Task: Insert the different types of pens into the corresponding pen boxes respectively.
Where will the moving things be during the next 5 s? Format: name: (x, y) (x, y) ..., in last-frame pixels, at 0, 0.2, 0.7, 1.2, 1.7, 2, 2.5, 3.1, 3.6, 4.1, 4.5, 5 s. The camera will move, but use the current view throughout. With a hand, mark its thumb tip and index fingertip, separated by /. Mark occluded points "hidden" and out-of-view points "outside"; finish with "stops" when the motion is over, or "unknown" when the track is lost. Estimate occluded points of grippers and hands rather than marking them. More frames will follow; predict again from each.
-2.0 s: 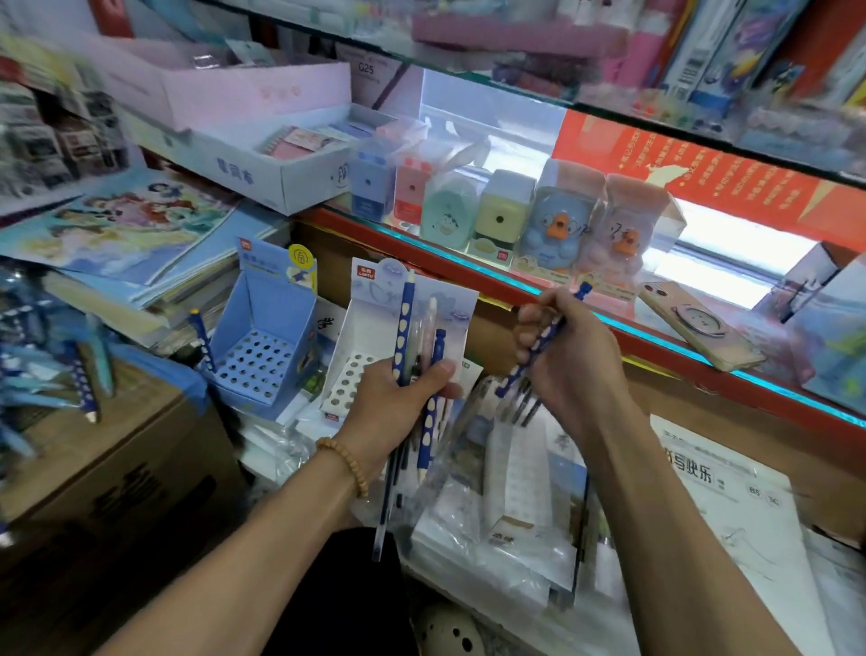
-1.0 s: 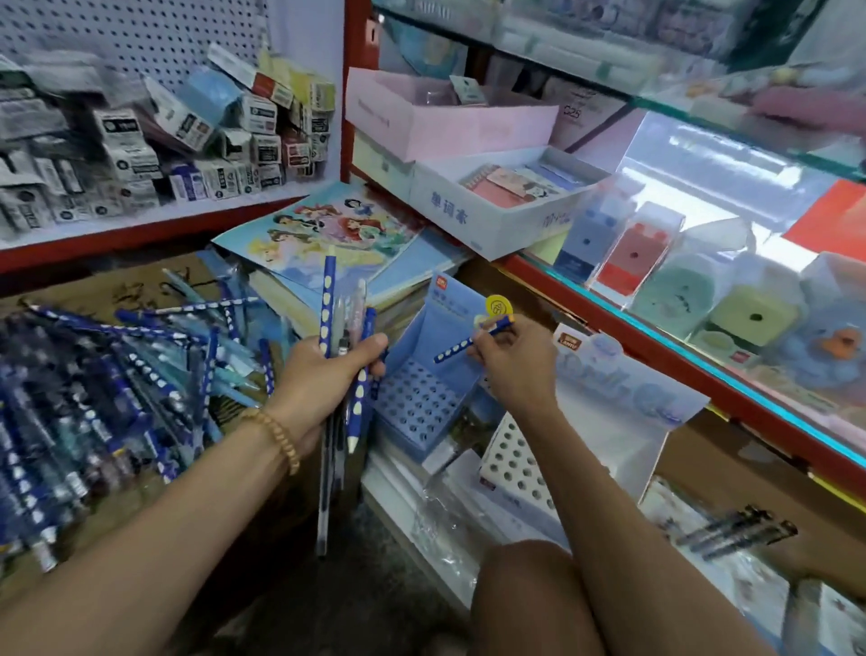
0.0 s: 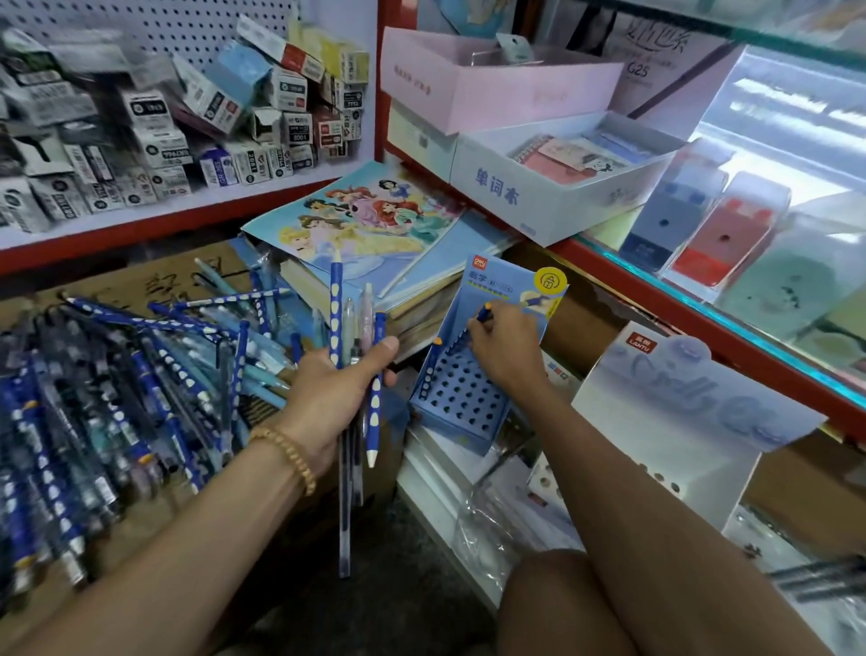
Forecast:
blue pencil with white dots: (375, 390) (379, 390) (397, 402) (488, 314) (482, 335) (480, 333) (467, 329) stops
blue pencil with white dots: (336, 331) (339, 332) (365, 338) (352, 342) (355, 332) (363, 335) (362, 337) (468, 360) (480, 378) (499, 394) (534, 408) (524, 393)
translucent pink pen: (367, 325) (372, 323) (401, 331) (382, 341) (391, 334) (397, 337) (412, 337) (579, 369) (672, 407) (616, 397) (620, 394) (617, 404)
translucent pale green pen: (349, 331) (353, 332) (379, 341) (365, 339) (369, 328) (376, 331) (376, 335) (481, 362) (491, 380) (508, 403) (544, 417) (535, 401)
black gel pen: (345, 494) (347, 492) (355, 500) (349, 494) (347, 489) (346, 493) (337, 495) (428, 538) (445, 538) (455, 545) (499, 546) (494, 546)
left hand: (395, 336)/(394, 353) (397, 335)/(396, 357) (421, 352)/(427, 368) (405, 343)/(412, 366) (399, 330)/(400, 347) (407, 334)/(406, 350) (413, 342)/(409, 357) (517, 379)/(511, 408) (530, 401)/(514, 416) (536, 428)/(530, 436) (570, 448)/(570, 437) (574, 419)/(559, 431)
right hand: (472, 315)/(480, 330) (458, 318)/(469, 338) (472, 310)/(475, 345) (528, 274)/(523, 280) (504, 305)/(500, 307) (498, 307)/(496, 306) (474, 310)/(477, 341) (638, 336)/(620, 349) (718, 389)/(711, 400) (644, 378)/(647, 381) (644, 377)/(648, 382) (631, 388)/(629, 396)

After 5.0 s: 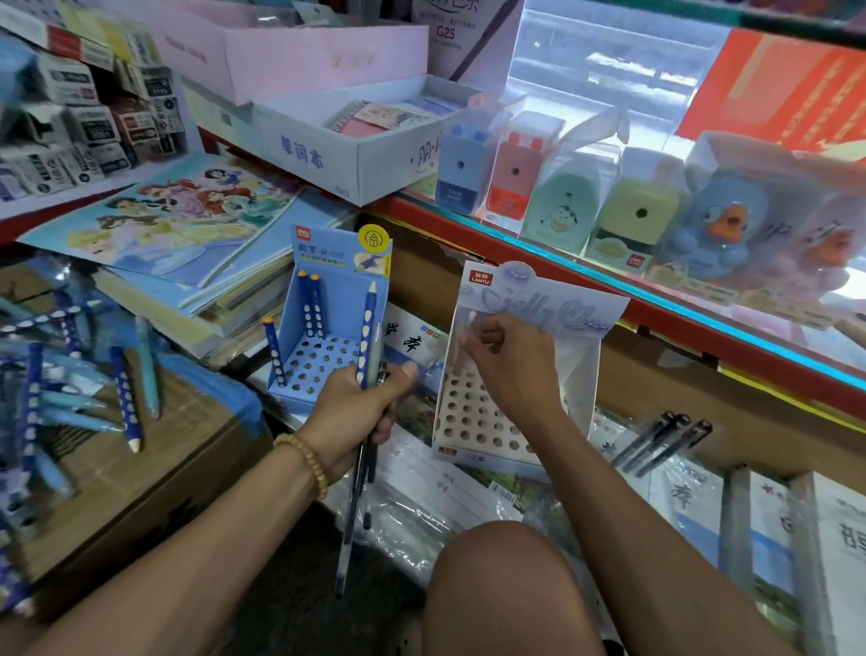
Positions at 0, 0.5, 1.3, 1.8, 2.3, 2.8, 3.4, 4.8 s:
blue pencil with white dots: (364, 352) (193, 294) (497, 258) (600, 381) (581, 385) (589, 387) (595, 388) (561, 393)
translucent pale green pen: (376, 357) (214, 296) (512, 274) (615, 384) (594, 387) (600, 392) (606, 395) (490, 351)
black gel pen: hidden (309, 373) (589, 360) (779, 446) (712, 452) (713, 450) (693, 450) (769, 465)
black gel pen: hidden hidden hidden (594, 547) (575, 543) (580, 544) (578, 545) (500, 477)
black gel pen: (353, 507) (391, 486) (478, 438) (579, 552) (561, 548) (564, 549) (563, 554) (487, 484)
left hand: (414, 365)/(407, 382) (250, 259)/(257, 295) (573, 298)/(558, 311) (642, 392)/(628, 428) (624, 399)/(620, 430) (633, 405)/(628, 437) (638, 412)/(632, 440) (543, 360)/(540, 367)
right hand: (468, 326)/(469, 334) (320, 400)/(333, 385) (559, 345)/(572, 350) (802, 419)/(824, 440) (727, 430)/(745, 451) (734, 423)/(750, 451) (720, 428)/(730, 451) (563, 405)/(563, 432)

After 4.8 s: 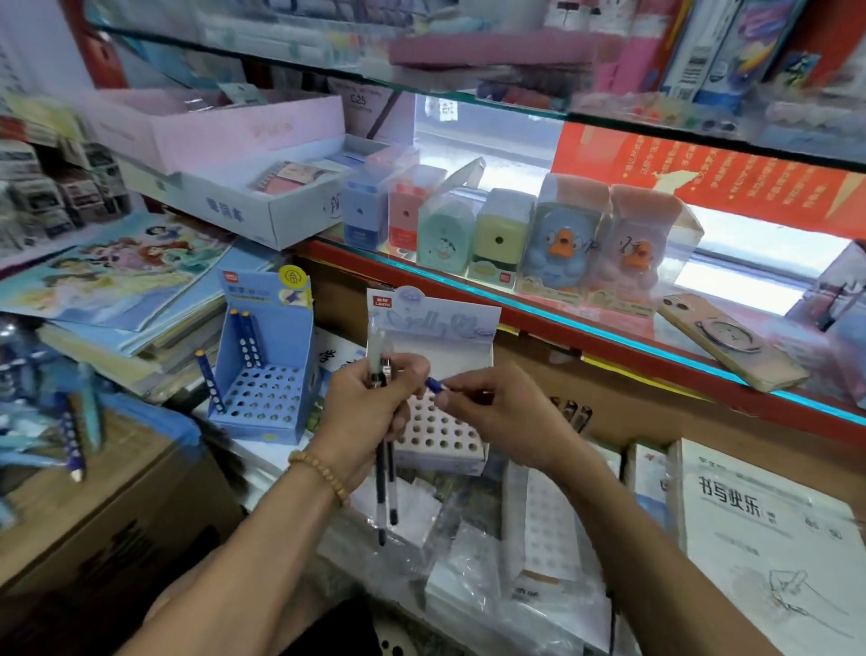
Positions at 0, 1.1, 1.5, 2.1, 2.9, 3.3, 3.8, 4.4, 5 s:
blue pencil with white dots: (433, 385) (265, 327) (258, 336) stops
translucent pale green pen: (377, 358) (117, 345) (137, 345) (166, 345) (331, 303) (430, 342) (408, 339) (421, 361) (416, 356)
black gel pen: (391, 460) (115, 462) (131, 461) (151, 455) hidden hidden (296, 440) (290, 450) (302, 423)
black gel pen: (380, 467) (104, 472) (121, 470) (140, 471) (204, 469) (257, 460) (306, 435) (283, 451) (295, 436)
left hand: (420, 362)/(420, 368) (151, 350)/(159, 359) (167, 356)/(176, 366) (193, 356)/(202, 367) (300, 331)/(314, 353) (353, 344)/(361, 365) (354, 333)/(360, 344) (299, 350)/(316, 368) (275, 326)/(295, 356)
right hand: (436, 395)/(435, 416) (269, 315)/(272, 325) (260, 324)/(262, 336) (265, 319)/(267, 342) (374, 248)/(362, 268) (420, 294)/(408, 312) (446, 333)/(447, 345) (437, 344)/(432, 359) (424, 339)/(423, 351)

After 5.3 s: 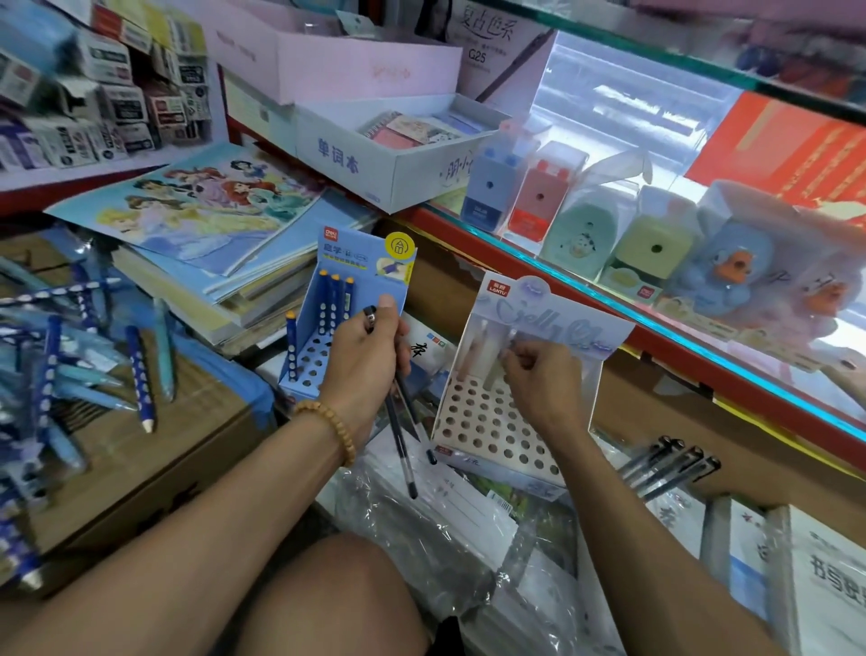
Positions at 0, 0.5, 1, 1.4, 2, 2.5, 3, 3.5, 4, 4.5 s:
black gel pen: (410, 406) (441, 418) (506, 423) (655, 439) (747, 476) (674, 468) (652, 459) hidden hidden hidden
black gel pen: (396, 426) (423, 438) (461, 451) (546, 511) (553, 532) (541, 507) (553, 516) (662, 492) (782, 490) (690, 486)
left hand: (382, 293)/(402, 334) (425, 300)/(444, 344) (477, 299)/(494, 352) (673, 392)/(659, 414) (562, 448)/(592, 437) (564, 454)/(580, 409) (560, 405)/(599, 418) (679, 413)/(709, 397) (720, 425)/(743, 436) (551, 467)/(571, 478)
right hand: (511, 350)/(505, 372) (528, 342)/(523, 336) (493, 402)/(489, 409) (663, 464)/(651, 456) (744, 467)/(760, 458) (676, 454)/(674, 465) (645, 467)/(656, 485) (644, 517)/(640, 518) (769, 462)/(775, 474) (688, 466)/(695, 472)

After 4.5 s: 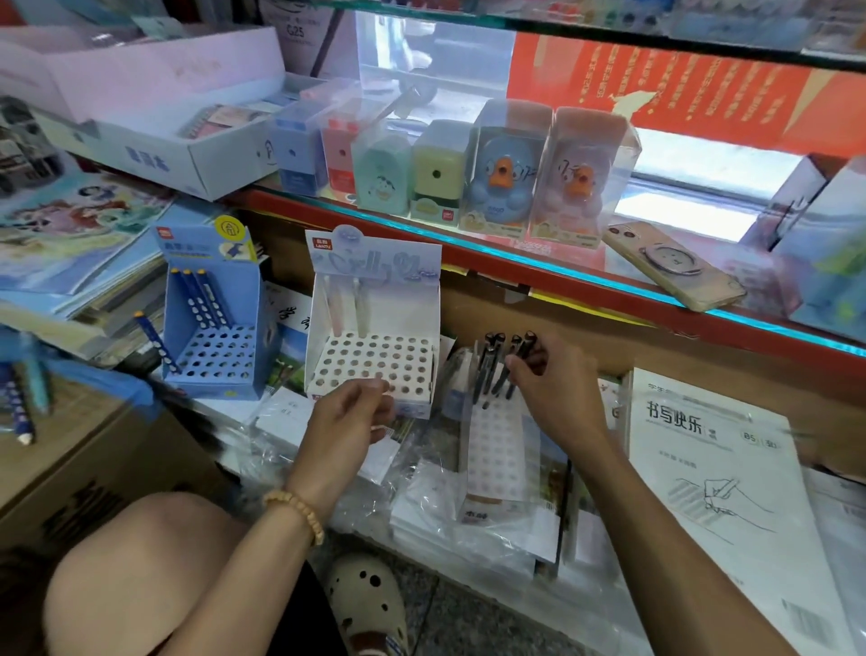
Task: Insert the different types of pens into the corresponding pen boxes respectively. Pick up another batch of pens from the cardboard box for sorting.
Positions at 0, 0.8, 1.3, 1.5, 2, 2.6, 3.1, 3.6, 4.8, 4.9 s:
black gel pen: (511, 368) (492, 371) hidden hidden hidden hidden hidden hidden hidden hidden
left hand: (375, 380)/(394, 385) (367, 396)/(385, 404) (328, 379)/(349, 384) (219, 350)/(252, 350) outside outside outside outside outside outside
right hand: (507, 352)/(513, 356) (494, 366)/(497, 360) (500, 319)/(497, 322) (398, 315)/(383, 319) outside outside outside outside outside outside

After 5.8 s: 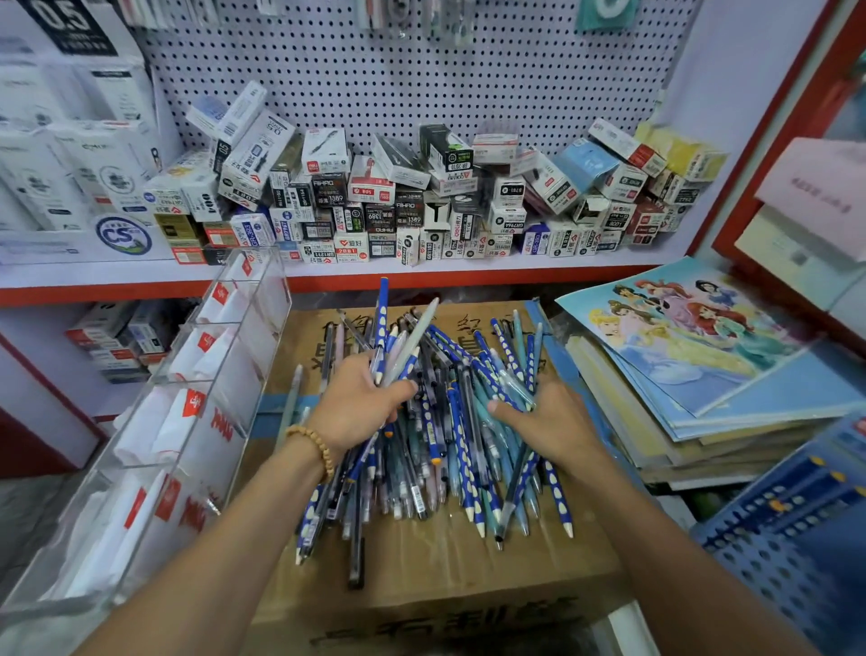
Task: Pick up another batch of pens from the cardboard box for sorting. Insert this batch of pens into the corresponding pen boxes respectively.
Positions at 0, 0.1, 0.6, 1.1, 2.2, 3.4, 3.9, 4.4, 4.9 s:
bunch of blue, pale and black pens: (372, 399) (376, 397) (382, 402) (417, 398) (426, 361) (855, 626) outside hidden hidden
bunch of blue and teal pens: (528, 406) (528, 404) (535, 400) (550, 357) (561, 370) outside outside hidden hidden
left hand: (415, 382)/(389, 358) (418, 388)/(387, 355) (424, 390)/(395, 359) (461, 410)/(448, 398) (491, 352)/(456, 353) outside outside unknown
right hand: (485, 398)/(525, 397) (482, 390)/(524, 396) (520, 376)/(527, 384) (528, 320)/(524, 346) (524, 316)/(526, 331) outside unknown

